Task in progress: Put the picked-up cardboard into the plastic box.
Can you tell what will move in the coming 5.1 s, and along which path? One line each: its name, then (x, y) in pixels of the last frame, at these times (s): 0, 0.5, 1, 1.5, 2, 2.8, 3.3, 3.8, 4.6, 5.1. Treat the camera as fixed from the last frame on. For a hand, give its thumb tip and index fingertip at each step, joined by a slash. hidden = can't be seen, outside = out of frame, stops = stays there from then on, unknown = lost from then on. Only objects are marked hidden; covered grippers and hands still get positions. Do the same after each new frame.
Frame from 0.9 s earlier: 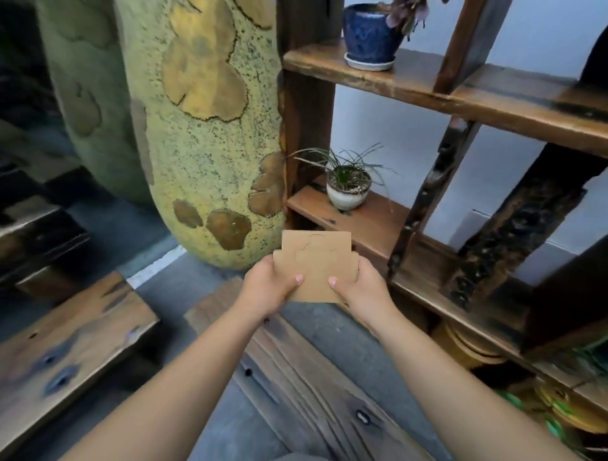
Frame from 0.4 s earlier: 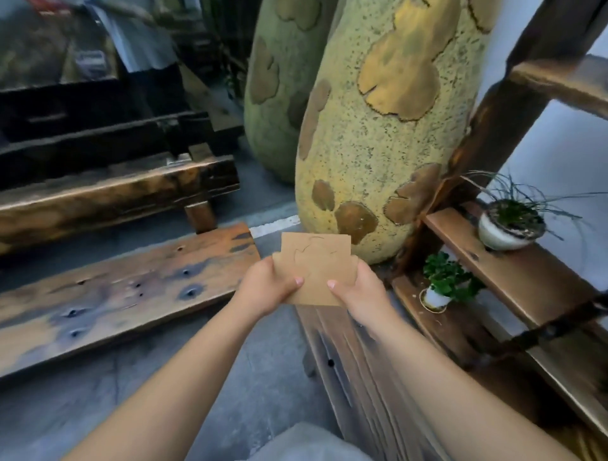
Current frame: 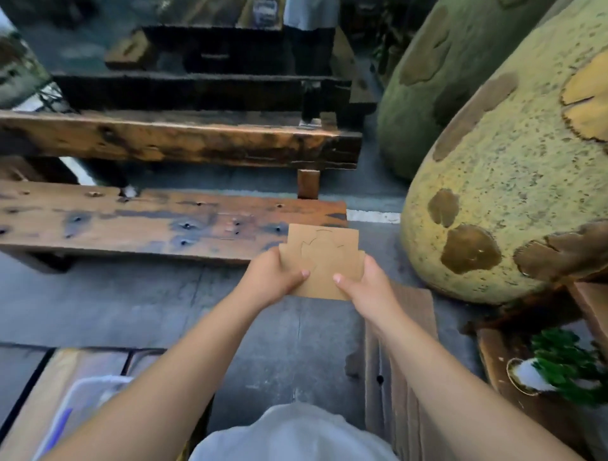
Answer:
stack of brown cardboard pieces: (322, 261) (222, 295) (87, 438) outside outside outside outside outside outside outside
left hand: (308, 272)/(296, 261) (214, 314)/(195, 312) outside outside outside outside outside outside outside outside
right hand: (333, 277)/(342, 258) (239, 299)/(240, 275) (116, 423)/(103, 398) outside/(79, 443) outside/(95, 421) (111, 460)/(103, 412) outside/(97, 414) outside/(93, 432) outside/(89, 439) outside/(94, 428)

